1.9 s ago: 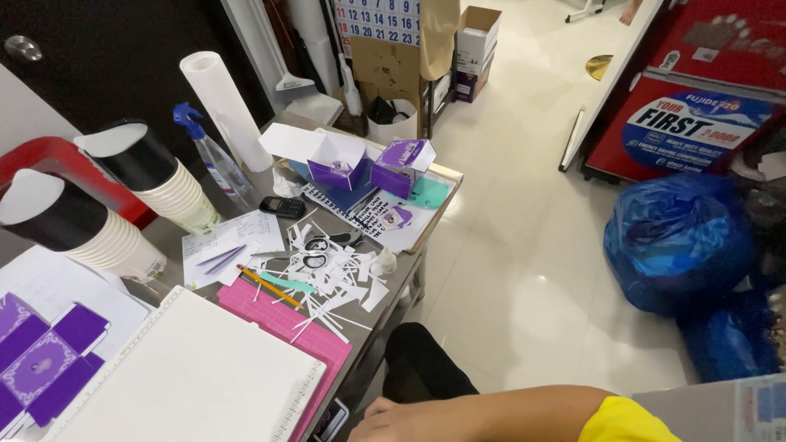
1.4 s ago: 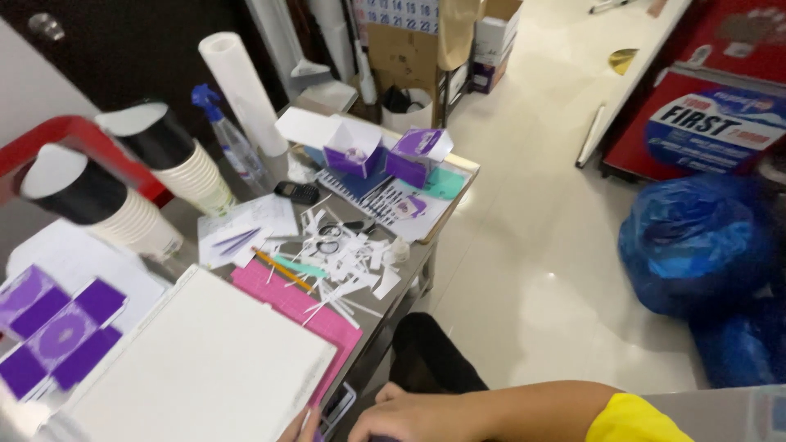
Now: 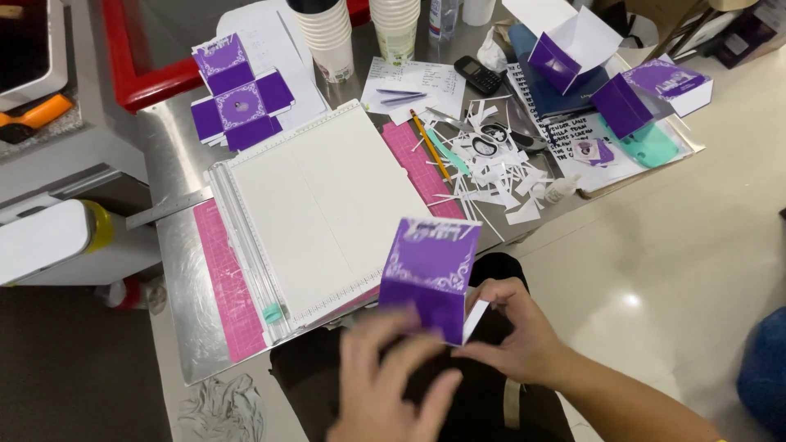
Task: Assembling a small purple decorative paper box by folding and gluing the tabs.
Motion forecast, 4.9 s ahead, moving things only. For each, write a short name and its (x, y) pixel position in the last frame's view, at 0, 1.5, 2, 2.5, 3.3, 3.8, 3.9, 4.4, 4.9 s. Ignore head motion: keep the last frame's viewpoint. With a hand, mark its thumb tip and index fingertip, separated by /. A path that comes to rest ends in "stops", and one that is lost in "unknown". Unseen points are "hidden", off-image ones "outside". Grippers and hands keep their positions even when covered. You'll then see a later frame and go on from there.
partly folded purple paper box with white tab: (430, 277) hidden hidden (386, 281) (406, 292) (418, 287) (419, 286) (418, 270) (419, 265)
small white glue bottle: (560, 189) (560, 189) (560, 189) (560, 189) (562, 193) (577, 201) (581, 213) (546, 321) (499, 336)

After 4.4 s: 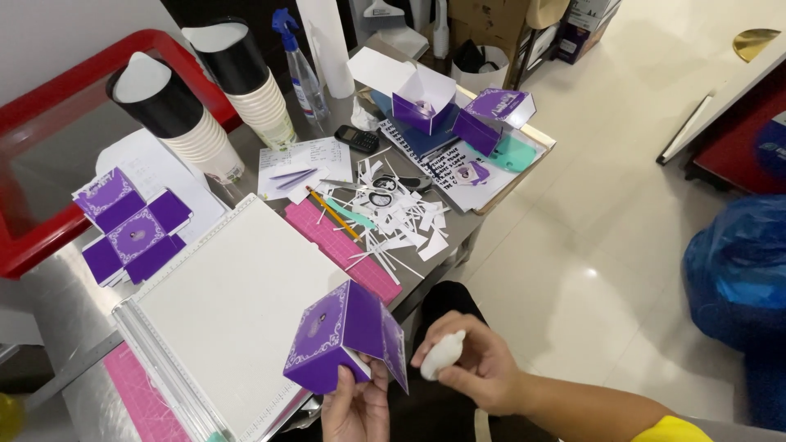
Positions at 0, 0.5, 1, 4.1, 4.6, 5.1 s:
partly folded purple paper box with white tab: (344, 338) (337, 335) (340, 344) hidden hidden (379, 345)
small white glue bottle: (443, 354) (411, 384) (409, 391) (438, 309) (437, 308) (443, 300)
right hand: (442, 372)/(436, 343) (414, 397)/(409, 372) (409, 403)/(405, 379) (447, 310)/(434, 296) (445, 307)/(435, 290) (454, 293)/(436, 282)

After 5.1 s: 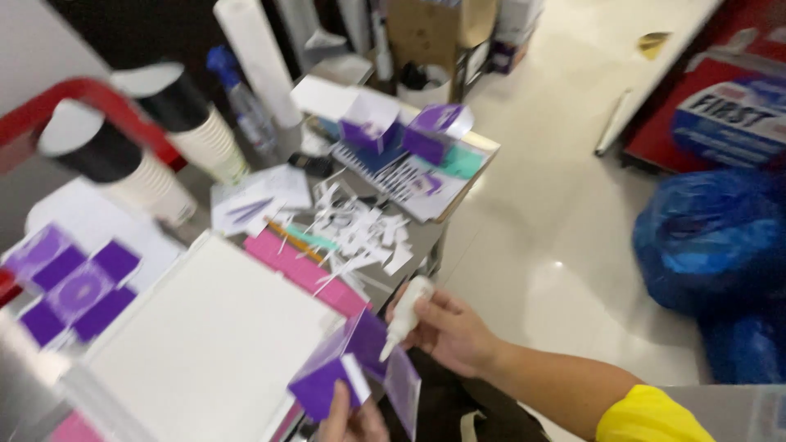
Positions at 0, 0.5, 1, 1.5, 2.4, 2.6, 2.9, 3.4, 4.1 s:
small white glue bottle: (407, 314) (389, 342) (395, 367) (394, 371) (397, 368) (396, 371) (392, 358) (393, 361) (389, 336)
left hand: (362, 390)/(339, 388) (344, 381)/(339, 360) (344, 382)/(345, 361) (346, 382)/(349, 362) (350, 381)/(353, 363) (350, 383)/(351, 364) (350, 383)/(349, 361) (352, 384)/(350, 362) (358, 385)/(355, 363)
right hand: (417, 305)/(400, 297) (392, 352)/(377, 329) (390, 389)/(374, 356) (391, 394)/(375, 363) (393, 393)/(377, 360) (392, 396)/(376, 363) (387, 382)/(373, 351) (388, 385)/(373, 354) (383, 358)/(374, 327)

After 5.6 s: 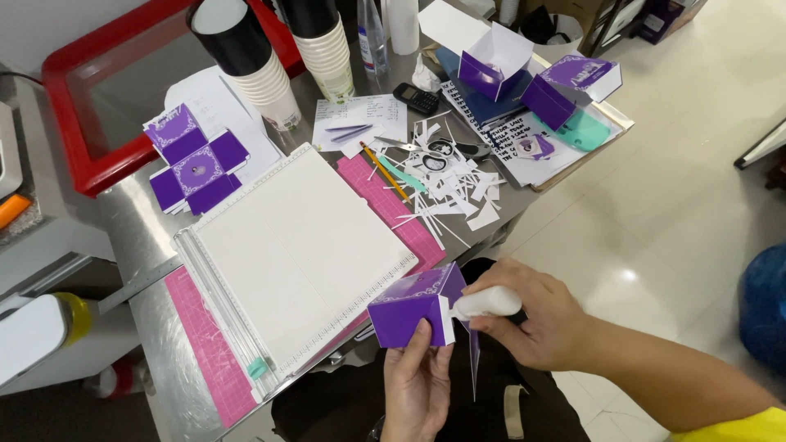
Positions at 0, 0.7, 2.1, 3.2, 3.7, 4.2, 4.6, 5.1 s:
partly folded purple paper box with white tab: (419, 308) (422, 308) (413, 310) (347, 339) (339, 341) (351, 328) (360, 323) (365, 327)
small white glue bottle: (486, 303) (486, 311) (560, 198) (511, 190) stops
small white paper strip: hidden hidden hidden hidden (466, 204) (461, 206) (442, 278) (423, 319)
left hand: (426, 325)/(426, 304) (428, 324)/(428, 303) (408, 324)/(408, 305) (332, 359)/(331, 337) (324, 362)/(321, 343) (341, 342)/(342, 324) (362, 338)/(361, 312) (377, 350)/(374, 318)
right hand: (474, 323)/(471, 288) (473, 331)/(468, 298) (559, 202)/(573, 197) (459, 177)/(451, 169) (460, 206)/(469, 194) (458, 203)/(465, 209) (451, 285)/(456, 286) (415, 326)/(422, 320)

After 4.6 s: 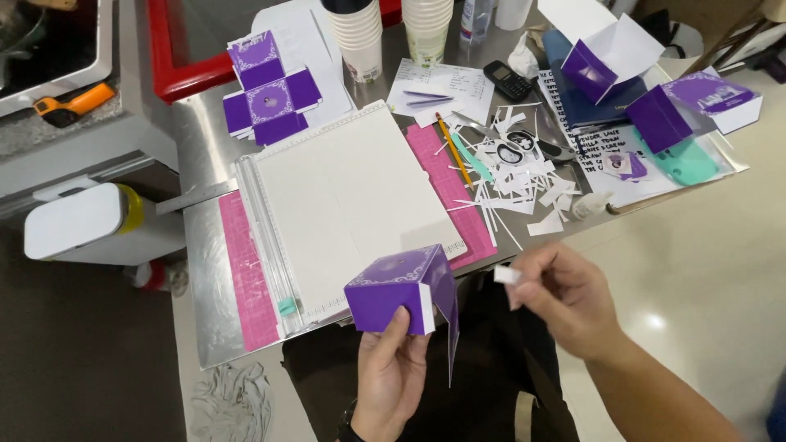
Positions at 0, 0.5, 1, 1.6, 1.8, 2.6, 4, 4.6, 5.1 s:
partly folded purple paper box with white tab: (403, 295) (410, 301) (410, 301) (412, 299) (412, 298) (416, 296) (413, 297) (436, 314) (375, 308)
small white paper strip: (510, 276) (477, 311) (469, 311) (472, 312) (475, 314) (476, 328) (482, 342) (519, 297) (546, 219)
left hand: (402, 310)/(405, 284) (417, 326)/(419, 294) (416, 328)/(419, 295) (418, 327)/(420, 294) (417, 325)/(421, 296) (420, 325)/(426, 298) (418, 323)/(422, 298) (405, 321)/(413, 301) (340, 324)/(345, 296)
right hand: (517, 286)/(522, 289) (466, 316)/(476, 312) (458, 314)/(466, 309) (460, 313)/(469, 314) (466, 314)/(472, 314) (461, 329)/(468, 326) (470, 343)/(475, 343) (514, 297)/(520, 292) (545, 211)/(548, 209)

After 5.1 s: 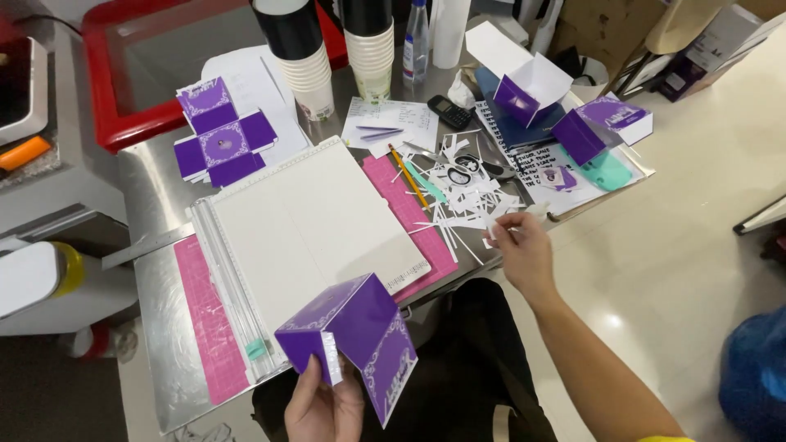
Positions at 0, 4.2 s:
partly folded purple paper box with white tab: (348, 336) (407, 319)
left hand: (313, 358)/(316, 329) (400, 337)/(392, 314)
right hand: (496, 225)/(499, 223) (452, 417)/(489, 299)

